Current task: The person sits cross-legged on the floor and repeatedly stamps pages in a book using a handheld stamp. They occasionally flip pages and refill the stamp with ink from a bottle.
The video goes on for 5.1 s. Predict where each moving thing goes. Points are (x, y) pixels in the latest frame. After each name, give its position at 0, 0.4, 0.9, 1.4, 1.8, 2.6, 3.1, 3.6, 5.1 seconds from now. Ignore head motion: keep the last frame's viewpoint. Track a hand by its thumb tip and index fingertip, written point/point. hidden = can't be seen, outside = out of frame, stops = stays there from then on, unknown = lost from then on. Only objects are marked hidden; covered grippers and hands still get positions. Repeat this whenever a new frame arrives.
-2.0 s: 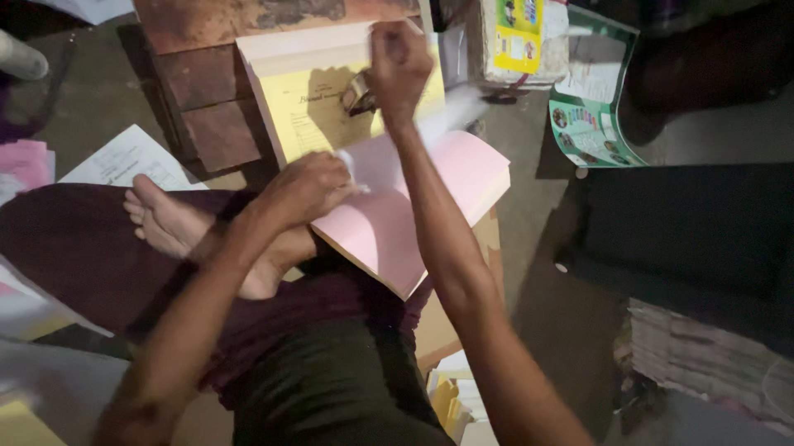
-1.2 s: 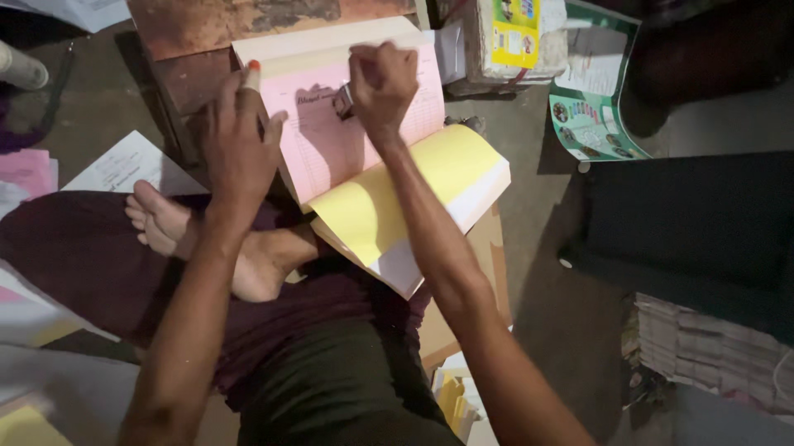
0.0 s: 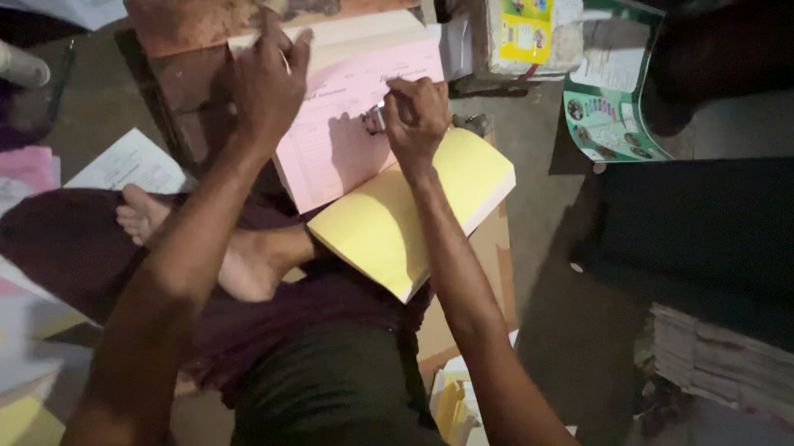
metal numbering stamp with brown knob: (378, 118) (386, 112) (353, 90) (380, 120) (356, 97) (346, 106) (357, 78) (362, 73) (353, 85)
book of white, yellow and pink forms: (377, 171) (377, 175) (378, 169) (377, 175) (378, 166) (374, 176) (380, 157) (382, 153) (374, 163)
left hand: (315, 43)/(293, 20) (288, 115)/(282, 104) (336, 167)/(334, 153) (282, 125)/(272, 98) (371, 210)/(368, 208) (334, 170)/(332, 167) (347, 183)/(340, 178) (352, 186)/(351, 183) (340, 188)/(332, 182)
right hand: (390, 95)/(391, 85) (400, 58)/(404, 40) (358, 59)/(356, 50) (396, 78)/(392, 78) (381, 48)/(378, 41) (357, 62)/(356, 57) (366, 35)/(368, 33) (376, 27)/(378, 25) (367, 43)/(368, 40)

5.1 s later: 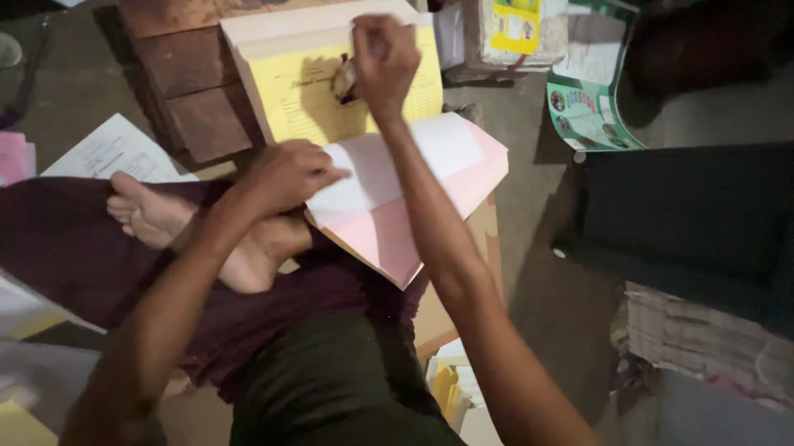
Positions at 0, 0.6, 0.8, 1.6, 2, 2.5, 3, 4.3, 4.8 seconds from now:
metal numbering stamp with brown knob: (350, 78) (341, 99) (360, 67) (345, 86) (354, 71) (349, 82) stops
left hand: (339, 182)/(330, 176) (314, 146)/(308, 130) (300, 116)/(300, 117) (311, 133)/(310, 104) (334, 160)/(336, 156) (337, 173)/(330, 168) (334, 182)/(323, 176) (287, 95)/(271, 77) (286, 95)/(279, 88)
right hand: (363, 36)/(365, 33) (348, 57)/(349, 57) (377, 15)/(378, 19) (349, 47)/(351, 46) (367, 25)/(366, 25) (360, 39)/(361, 36) (360, 35)/(362, 34) (370, 21)/(373, 22) (365, 27)/(368, 25)

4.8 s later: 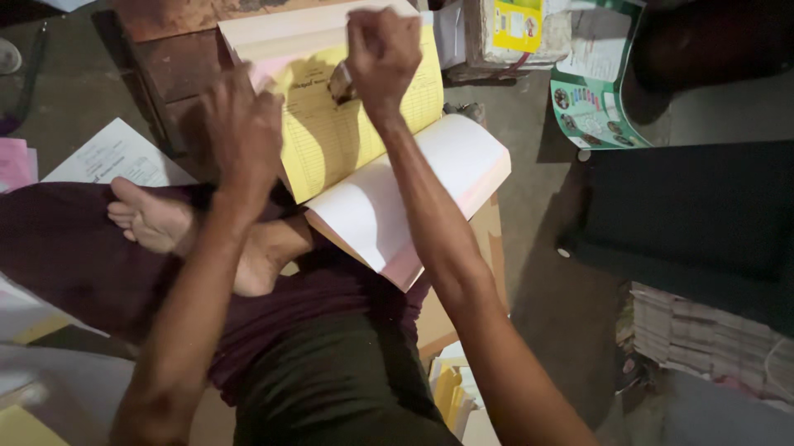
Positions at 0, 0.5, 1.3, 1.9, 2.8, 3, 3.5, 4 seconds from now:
metal numbering stamp with brown knob: (346, 78) (342, 86) (334, 95) (334, 98) (344, 73) (344, 81) (339, 86) (337, 90)
left hand: (280, 99)/(272, 91) (275, 102)/(264, 82) (320, 174)/(323, 165) (293, 136)/(279, 101) (336, 168)/(327, 164) (286, 106)/(267, 77) (281, 114)/(265, 91) (284, 122)/(264, 84)
right hand: (358, 27)/(361, 25) (352, 32)/(354, 29) (339, 48)/(343, 50) (335, 59)/(339, 56) (358, 31)/(360, 28) (352, 38)/(353, 39) (345, 44)/(347, 49) (339, 52)/(344, 52)

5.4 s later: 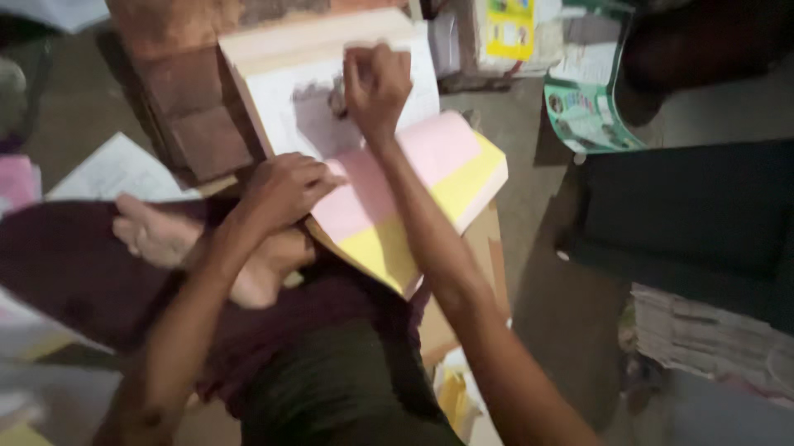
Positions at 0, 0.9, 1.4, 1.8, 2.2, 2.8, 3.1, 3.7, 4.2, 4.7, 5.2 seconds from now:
metal numbering stamp with brown knob: (342, 95) (364, 75) (372, 102) (387, 81) (339, 97) (425, 119) (478, 160) (387, 124) (339, 105) (289, 99) (288, 102)
left hand: (330, 178)/(325, 172) (327, 167)/(321, 165) (340, 195)/(344, 187) (311, 152)/(312, 131) (341, 189)/(336, 184) (364, 247)/(357, 232) (344, 186)/(349, 176) (375, 225)/(357, 212) (343, 57)/(329, 60) (250, 57)/(268, 35) (272, 61)/(283, 32)
right hand: (353, 51)/(355, 50) (378, 21)/(378, 19) (380, 57)/(380, 54) (418, 44)/(417, 35) (344, 60)/(344, 54) (463, 89)/(464, 83) (536, 134)/(533, 145) (396, 84)/(408, 72) (354, 86)/(346, 65) (328, 103)/(331, 106) (314, 98)/(320, 104)

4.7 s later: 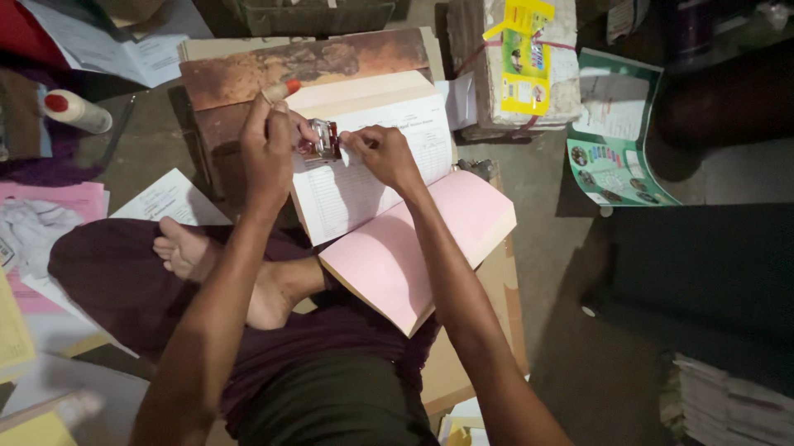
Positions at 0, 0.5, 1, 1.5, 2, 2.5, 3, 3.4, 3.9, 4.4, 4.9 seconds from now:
metal numbering stamp with brown knob: (315, 138) (313, 141) (344, 133) stops
small red ink pad: (335, 140) (329, 141) (400, 203) (364, 227) (365, 182) (368, 170) (364, 172) (361, 175) (360, 178) (356, 183) (355, 185)
white ink bottle with red cap: (78, 111) (78, 111) (78, 111) (48, 93) (322, 165) (349, 158) (343, 161) (346, 163) (342, 172) (334, 178) (320, 189)
left hand: (279, 103)/(296, 86) (297, 106)/(308, 83) (215, 94)/(190, 79) (84, 79)/(31, 83) (283, 180)/(320, 147) (324, 173)/(346, 145) (311, 176)/(324, 145) (308, 183)/(328, 142) (310, 178)/(331, 151) (308, 195)/(323, 150) (292, 191)/(313, 166)
right hand: (348, 141)/(351, 144) (336, 137)/(342, 142) (421, 208)/(413, 215) (386, 232)/(378, 226) (391, 188)/(378, 194) (395, 177)/(384, 187) (392, 177)/(378, 187) (390, 180)/(379, 189) (388, 182)/(376, 190) (384, 187)/(369, 193) (382, 186)/(372, 195)

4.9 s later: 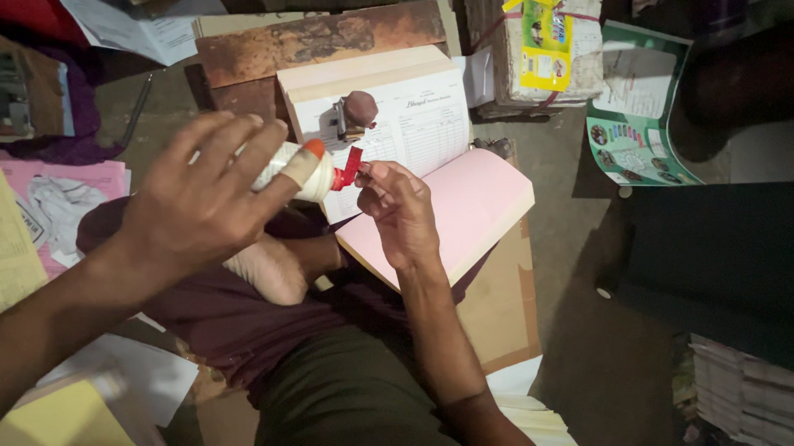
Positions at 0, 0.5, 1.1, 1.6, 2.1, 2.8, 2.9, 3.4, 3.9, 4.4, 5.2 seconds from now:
metal numbering stamp with brown knob: (354, 116) (354, 116) (354, 116) (354, 116) (354, 116) (333, 124) (332, 124) (335, 130) (338, 119) (416, 105) (370, 107)
small red ink pad: (352, 165) (350, 168) (339, 180) (361, 202) (398, 135) (349, 120) (347, 120) (345, 129) hidden hidden hidden
white ink bottle with red cap: (292, 168) (283, 171) (264, 174) (13, 48) (77, 87) stops
left hand: (281, 172)/(302, 145) (287, 178)/(301, 147) (258, 188)/(279, 151) (67, 45)/(6, 29) (215, 93)/(183, 73) (325, 71)/(326, 57) (325, 72)/(326, 58) (327, 78)/(330, 64) (282, 88)/(275, 70) (308, 125)/(307, 119) (371, 194)/(373, 193)
right hand: (380, 166)/(370, 175) (375, 172)/(361, 174) (364, 182)/(356, 181) (377, 207)/(370, 203) (414, 142)/(410, 142) (366, 118)/(363, 123) (364, 118)/(361, 125) (355, 126)/(356, 130) (333, 105)/(341, 97) (420, 98)/(425, 75) (372, 80)/(366, 64)

